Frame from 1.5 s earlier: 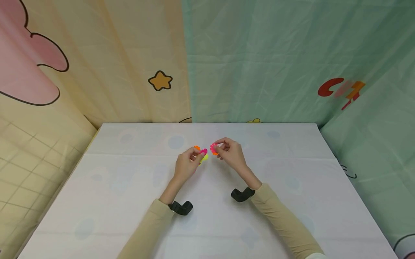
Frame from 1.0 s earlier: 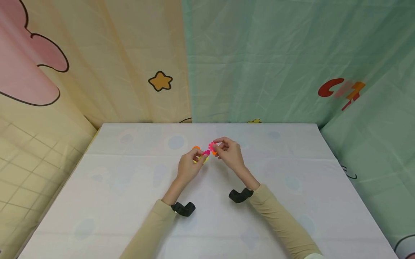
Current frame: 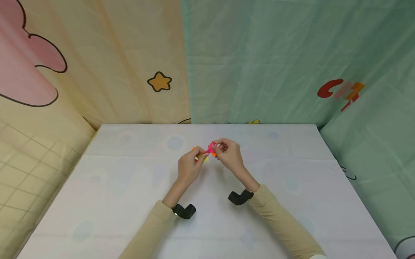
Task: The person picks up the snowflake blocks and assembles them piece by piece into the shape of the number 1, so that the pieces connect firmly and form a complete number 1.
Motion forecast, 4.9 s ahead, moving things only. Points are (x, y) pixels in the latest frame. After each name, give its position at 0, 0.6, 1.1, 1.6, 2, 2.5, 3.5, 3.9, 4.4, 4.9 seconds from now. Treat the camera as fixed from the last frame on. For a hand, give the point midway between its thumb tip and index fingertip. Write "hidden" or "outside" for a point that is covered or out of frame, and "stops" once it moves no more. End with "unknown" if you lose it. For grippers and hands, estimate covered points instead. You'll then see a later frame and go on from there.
snowflake block chain: (204, 153) (204, 154) (200, 156) (198, 159) (192, 157) (184, 155) (182, 154) (183, 155) stops
pink snowflake block: (211, 147) (211, 149) (209, 151) (206, 153) (199, 149) (190, 146) (188, 144) (189, 146) stops
left hand: (205, 155) (205, 156) (203, 155) (203, 156) (197, 154) (188, 151) (186, 148) (187, 149) stops
right hand: (210, 146) (210, 148) (211, 148) (207, 150) (209, 148) (207, 147) (197, 150) (194, 151) (195, 150) (197, 146)

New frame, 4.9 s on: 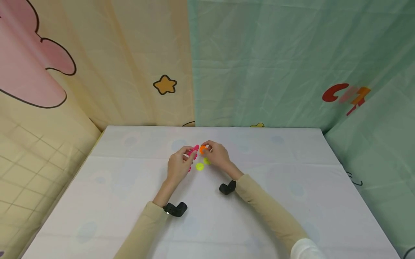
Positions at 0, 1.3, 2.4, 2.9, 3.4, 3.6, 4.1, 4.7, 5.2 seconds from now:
snowflake block chain: (190, 158) (199, 156) (197, 158) (198, 158) (199, 157) (199, 157) (198, 157) (197, 157) (195, 158)
pink snowflake block: (196, 148) (205, 152) (205, 152) (206, 153) (206, 153) (206, 152) (206, 152) (204, 152) (200, 153)
orange snowflake block: (202, 150) (212, 144) (211, 146) (211, 146) (212, 146) (211, 146) (211, 146) (210, 147) (207, 148)
left hand: (194, 151) (204, 154) (204, 155) (205, 155) (206, 154) (206, 153) (206, 153) (205, 151) (203, 152)
right hand: (201, 149) (210, 142) stops

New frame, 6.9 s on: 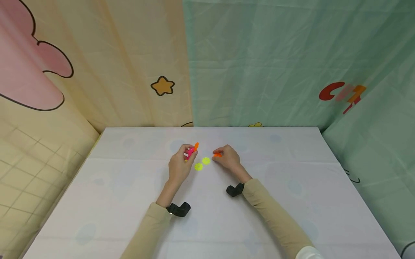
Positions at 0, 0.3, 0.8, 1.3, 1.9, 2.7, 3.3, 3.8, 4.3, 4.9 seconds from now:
snowflake block chain: (187, 158) (187, 158) (187, 158) (189, 160) (193, 158) (196, 159) (197, 160) hidden hidden hidden
pink snowflake block: (192, 151) (192, 151) (192, 152) (195, 153) (197, 153) (199, 154) stops
orange snowflake block: (196, 146) (196, 146) (196, 147) (200, 148) (203, 149) (205, 150) stops
orange snowflake block: (217, 155) (218, 155) (218, 155) (220, 157) (219, 153) (215, 144) stops
left hand: (193, 150) (193, 150) (193, 151) (197, 152) (201, 152) (204, 153) stops
right hand: (212, 157) (212, 156) (214, 156) (216, 159) (218, 152) (213, 142) stops

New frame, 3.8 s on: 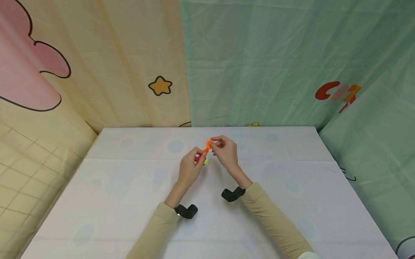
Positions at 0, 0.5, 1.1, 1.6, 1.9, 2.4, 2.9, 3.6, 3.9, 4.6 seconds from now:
pink snowflake block: (198, 158) (198, 159) (198, 156) (199, 158) (199, 158) (199, 160) (198, 157) (192, 159) (187, 157) (186, 158)
orange snowflake block: (205, 152) (205, 152) (205, 151) (206, 153) (206, 153) (206, 154) (204, 152) (196, 153) (191, 152) (191, 151)
orange snowflake block: (209, 145) (209, 146) (210, 144) (210, 146) (210, 147) (210, 148) (208, 147) (200, 147) (195, 147) (196, 147)
left hand: (204, 155) (204, 155) (204, 153) (205, 155) (205, 155) (205, 156) (203, 154) (198, 151) (193, 150) (194, 150)
right hand: (208, 141) (209, 143) (209, 141) (209, 143) (209, 144) (209, 146) (208, 144) (204, 145) (202, 153) (203, 160)

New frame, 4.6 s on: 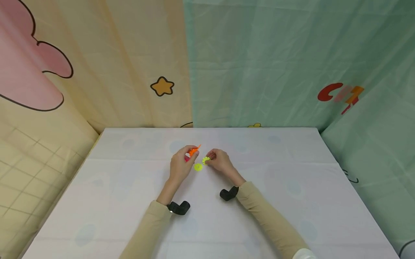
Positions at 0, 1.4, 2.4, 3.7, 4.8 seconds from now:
orange snowflake block: (193, 152) (199, 155) stops
orange snowflake block: (198, 147) (205, 151) stops
yellow snowflake block: (206, 160) (212, 144) stops
left hand: (196, 151) (203, 154) stops
right hand: (205, 161) (209, 142) stops

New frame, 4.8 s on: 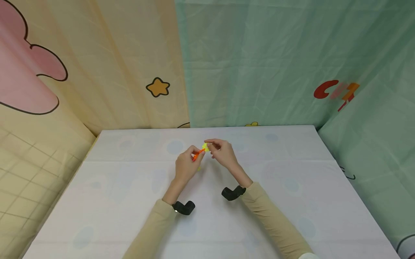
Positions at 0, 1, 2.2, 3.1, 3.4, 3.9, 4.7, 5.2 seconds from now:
snowflake block chain: hidden hidden (174, 188) (176, 192) (179, 191) (178, 194) (182, 196) (182, 197)
orange snowflake block: (195, 157) (190, 158) (183, 155) (188, 154) (189, 155) hidden hidden hidden
orange snowflake block: (201, 152) (196, 153) (188, 150) (192, 151) (192, 152) (196, 155) (200, 157) (199, 157)
yellow snowflake block: (206, 147) (201, 148) (192, 145) (196, 146) (197, 146) (202, 149) (206, 151) (206, 151)
yellow snowflake block: (197, 168) (197, 168) (195, 167) (200, 166) (206, 159) (212, 150) (211, 144) (210, 144)
left hand: (200, 153) (196, 152) (190, 148) (195, 149) (195, 150) (200, 152) (204, 155) (204, 155)
right hand: (205, 143) (200, 145) (194, 167) (199, 165) (203, 158) (210, 148) (209, 141) (209, 142)

